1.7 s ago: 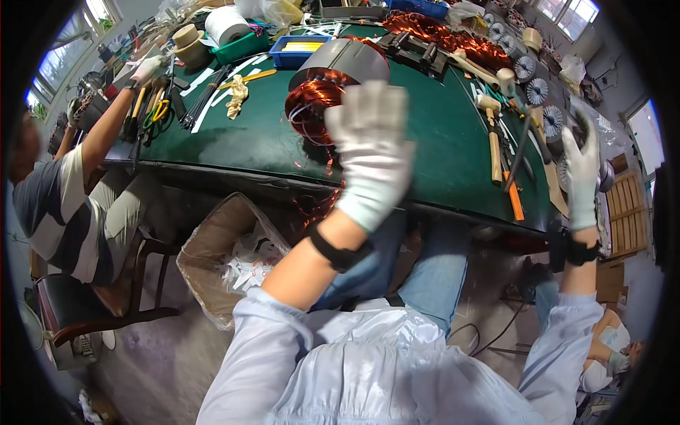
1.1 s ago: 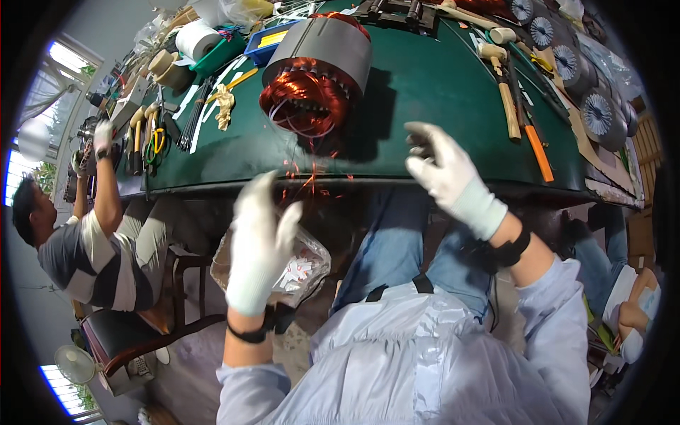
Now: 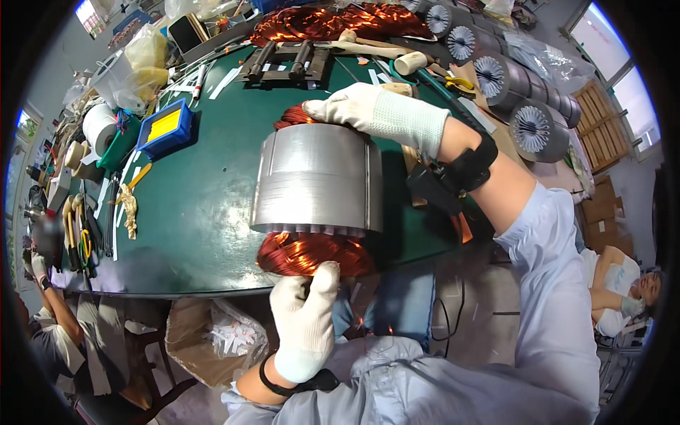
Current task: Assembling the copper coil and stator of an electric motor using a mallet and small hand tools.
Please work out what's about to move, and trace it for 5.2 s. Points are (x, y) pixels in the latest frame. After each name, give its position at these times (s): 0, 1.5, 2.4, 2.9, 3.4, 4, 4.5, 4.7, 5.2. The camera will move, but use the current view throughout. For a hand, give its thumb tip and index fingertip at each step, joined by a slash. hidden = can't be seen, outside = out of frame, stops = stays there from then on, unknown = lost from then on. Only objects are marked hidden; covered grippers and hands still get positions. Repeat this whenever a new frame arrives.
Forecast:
steel stator with copper windings: (317, 191) (331, 184) stops
dark flat metal bar: hidden (317, 320) (343, 252) (341, 316) (495, 153) (491, 122) stops
white mallet with green handle: (427, 79) (433, 72) (623, 139) (460, 270) (502, 74) (463, 83) stops
left hand: (322, 261)/(333, 264) (307, 378)/(308, 355) (334, 320)/(346, 320) (328, 361)/(325, 349) (433, 302)/(458, 286) (322, 348)/(331, 352) (342, 297)/(362, 286) (313, 310)/(330, 320) (268, 333)/(288, 347)
right hand: (324, 120)/(324, 129) (460, 100)/(468, 92) (522, 345)/(516, 330) (439, 337)/(444, 329) (542, 148)/(567, 124) (315, 276)/(297, 280) (325, 352)/(334, 330) (383, 356)/(380, 334) (299, 312)/(305, 300)

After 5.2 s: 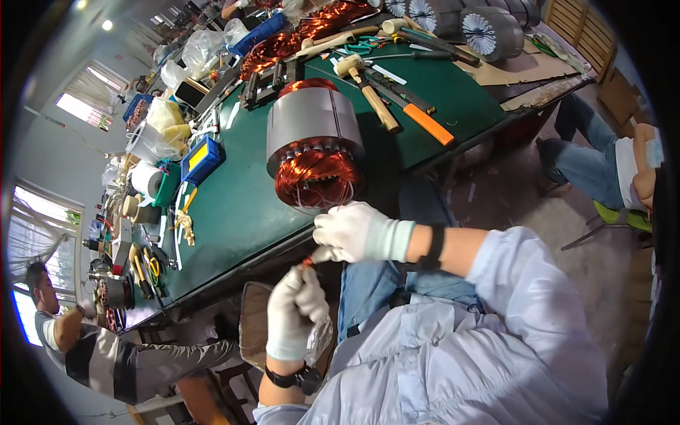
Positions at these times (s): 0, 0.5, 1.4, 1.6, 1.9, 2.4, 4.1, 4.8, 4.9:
steel stator with copper windings: (314, 140) (314, 135) (257, 148) (255, 157) (247, 160) (224, 168) (230, 180) (250, 163) (251, 161)
left hand: (291, 263)/(311, 276) (305, 175)/(305, 172) (209, 171)/(216, 173) (203, 180)/(213, 181) (198, 177)/(212, 183) (179, 166)/(185, 180) (186, 181)/(195, 190) (206, 175)/(221, 176) (206, 174)/(220, 178)
right hand: (325, 252)/(328, 240) (468, 257)/(462, 253) (390, 35)/(383, 35) (373, 15)/(371, 20) (373, 27)/(375, 29) (404, 30)/(390, 29) (499, 407)/(493, 405) (560, 338)/(553, 338) (566, 312)/(558, 314)

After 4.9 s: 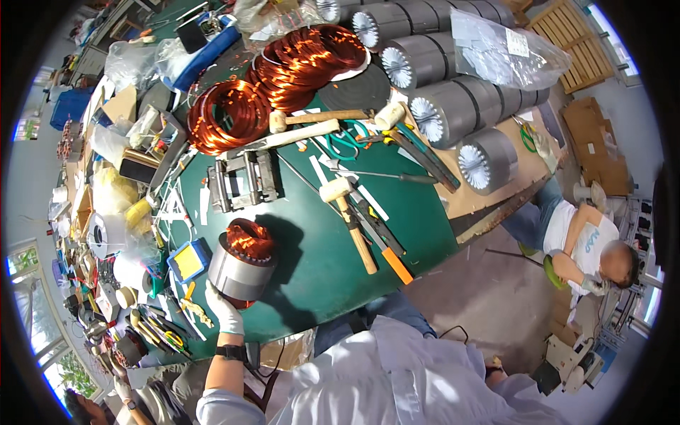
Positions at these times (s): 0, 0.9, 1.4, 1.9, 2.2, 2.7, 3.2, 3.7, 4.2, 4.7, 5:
steel stator with copper windings: (243, 262) (243, 263) (243, 262) (236, 256) (232, 251) (237, 255) (236, 258) (233, 251) stops
dark round pad: (357, 90) (357, 90) (351, 95) (336, 250) (302, 291) stops
white round sheet: (353, 72) (353, 72) (353, 72) (353, 72) (353, 72) (353, 72) (356, 79) (307, 235) (306, 289) (305, 276) (299, 266)
mallet with taped wooden handle: (351, 223) (351, 223) (351, 223) (351, 223) (358, 202) (375, 182) stops
black flat file: (380, 228) (380, 228) (380, 228) (383, 222) (384, 218) (389, 176) (389, 176) hidden hidden hidden hidden
left hand: (206, 281)/(216, 274) (207, 287)/(217, 284) (209, 287)/(218, 285) (201, 268)/(213, 264) (197, 260)/(207, 254) (203, 264)/(216, 261) (204, 272)/(214, 268) (202, 257)/(211, 252) (200, 253)/(209, 250) (201, 253)/(215, 253) (203, 253)/(216, 256)
right hand: (467, 336)/(463, 333) (376, 98)/(388, 90) (378, 83)/(379, 91) (366, 245)/(373, 244) (350, 241)/(346, 232) (371, 89)/(368, 89) (359, 77)/(354, 85) (364, 236)/(363, 241) (336, 284)/(353, 288) (334, 283)/(337, 304) (337, 263)/(348, 275)

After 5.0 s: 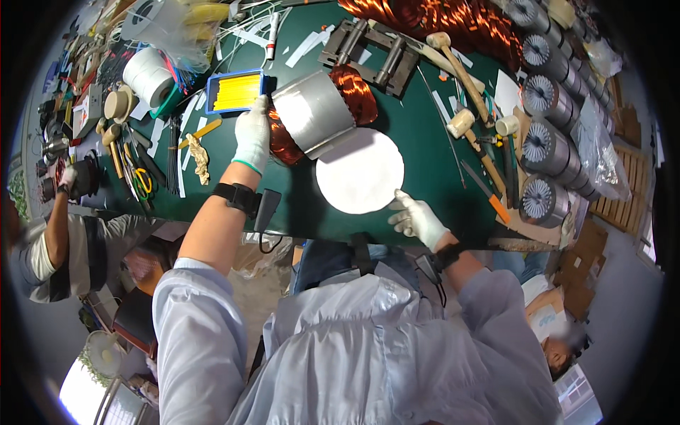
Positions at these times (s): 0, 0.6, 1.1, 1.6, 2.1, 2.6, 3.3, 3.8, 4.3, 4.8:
steel stator with copper windings: (317, 114) (323, 118) (314, 106) (314, 106) (314, 106) (301, 117) (384, 166) (359, 180) (360, 185) (352, 175)
white round sheet: (360, 171) (400, 155) (375, 173) (359, 174) (350, 170) stops
left hand: (259, 95)/(265, 108) (279, 105)/(282, 122) (258, 167)/(240, 158) (333, 195)/(314, 173) (248, 147)/(240, 144) (263, 130)/(266, 128) (348, 200)/(353, 177) (292, 204)/(296, 190) (360, 217)/(370, 200) (380, 191)/(363, 192)
right hand: (398, 192)/(393, 209) (410, 123)/(420, 111) (397, 181)/(416, 154) (381, 182)/(401, 153) (395, 103)/(398, 90) (340, 96)/(339, 107) (396, 187)/(415, 185) (338, 219)/(349, 206) (450, 247)/(446, 245) (478, 212)/(474, 205)

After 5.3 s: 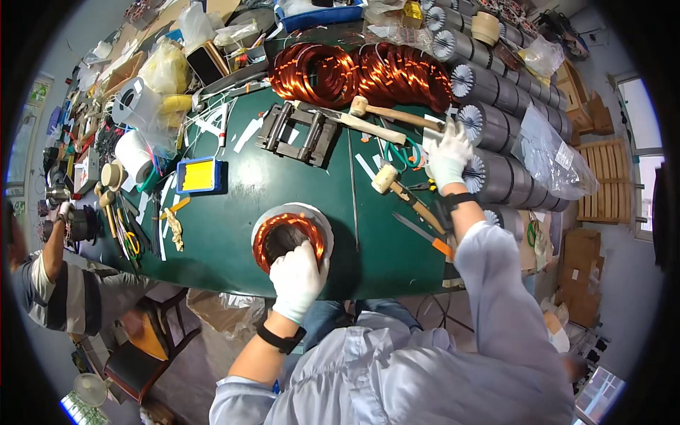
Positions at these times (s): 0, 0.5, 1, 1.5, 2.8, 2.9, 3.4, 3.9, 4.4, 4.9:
steel stator with copper windings: (290, 241) (291, 241) (292, 244) (287, 254) (275, 245) (278, 237) (280, 233) (284, 234) (295, 234) (295, 241)
long pale wooden stick: (359, 124) (367, 123) (446, 242) (361, 205) (260, 168) (379, 116) (281, 176) (291, 133) (433, 117) (285, 223)
left hand: (323, 256)/(306, 243) (321, 264)/(311, 252) (329, 269)/(311, 259) (320, 280)/(302, 265) (321, 265)/(300, 259) (321, 256)/(301, 253) (322, 249)/(299, 234) (324, 250)/(299, 237) (344, 253)/(315, 234) (338, 261)/(319, 253)
right hand: (436, 131)/(449, 117) (404, 146)/(413, 133) (477, 245)/(488, 219) (383, 251)/(387, 234) (347, 178)/(338, 167) (330, 185)/(326, 160) (333, 226)/(320, 213) (314, 184)/(299, 169) (344, 202)/(330, 174) (357, 242)/(333, 227)

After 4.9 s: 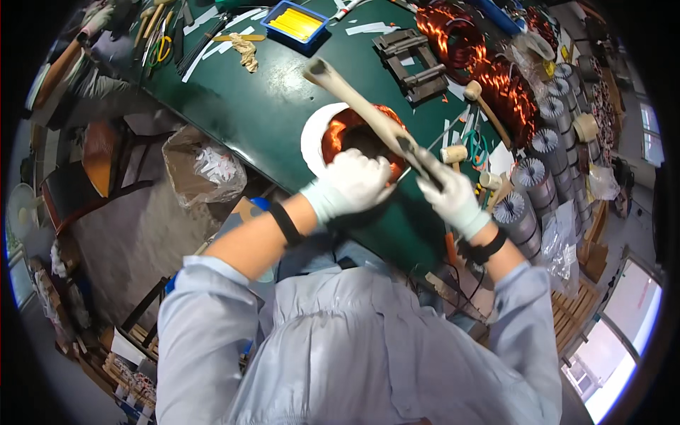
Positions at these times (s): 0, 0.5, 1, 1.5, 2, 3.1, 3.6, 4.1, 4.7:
steel stator with copper windings: (362, 142) (350, 144) (346, 140) (341, 139) (341, 144) (347, 144) (348, 139) (350, 137) (360, 137)
long pale wooden stick: (372, 119) (441, 81) (413, 132) (398, 136) stops
mallet with brown wooden handle: (487, 112) (487, 112) (487, 112) (487, 112) (484, 111) (506, 93) (563, 136) (371, 168) (568, 155)
left hand: (388, 189)/(377, 170) (376, 186)/(359, 160) (361, 181)/(355, 160) (336, 182)/(341, 158) (342, 188)/(340, 164) (314, 139)/(309, 119) (307, 124)/(303, 107) (315, 120)/(313, 101) (322, 128)/(316, 105)
right hand: (425, 185)/(420, 156) (442, 171)/(450, 137) (408, 195)/(413, 171) (471, 222)/(483, 215) (494, 136)/(502, 126) (517, 163)/(505, 161) (537, 165)/(524, 153) (443, 206)/(438, 208) (557, 171)/(547, 158)

